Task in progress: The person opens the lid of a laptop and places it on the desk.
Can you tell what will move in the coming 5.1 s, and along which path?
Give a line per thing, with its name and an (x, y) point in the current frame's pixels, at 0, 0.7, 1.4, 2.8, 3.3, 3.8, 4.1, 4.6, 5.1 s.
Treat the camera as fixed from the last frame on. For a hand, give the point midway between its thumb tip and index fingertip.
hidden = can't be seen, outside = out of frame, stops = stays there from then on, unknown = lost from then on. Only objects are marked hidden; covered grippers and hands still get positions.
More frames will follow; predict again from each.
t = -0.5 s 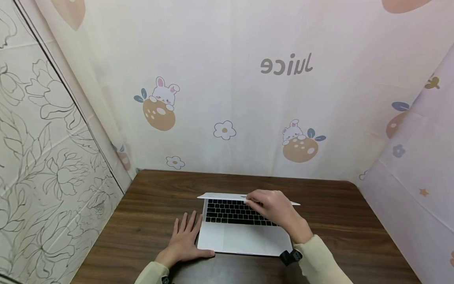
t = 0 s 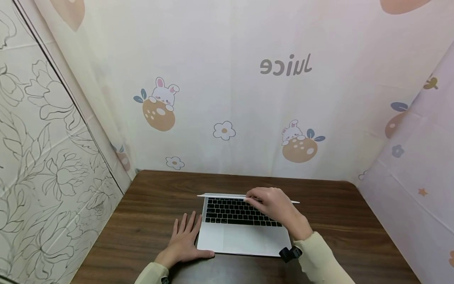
right hand: (253, 201) (253, 197) (253, 193) (252, 186) (252, 183) (252, 179) (252, 177) (251, 175) (251, 171)

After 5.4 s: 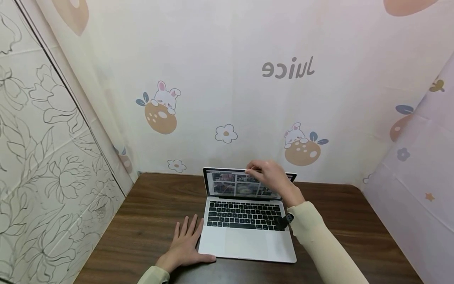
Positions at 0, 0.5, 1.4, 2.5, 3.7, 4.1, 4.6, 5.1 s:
right hand: (253, 173) (253, 170) (252, 166) (251, 161) (251, 157) stops

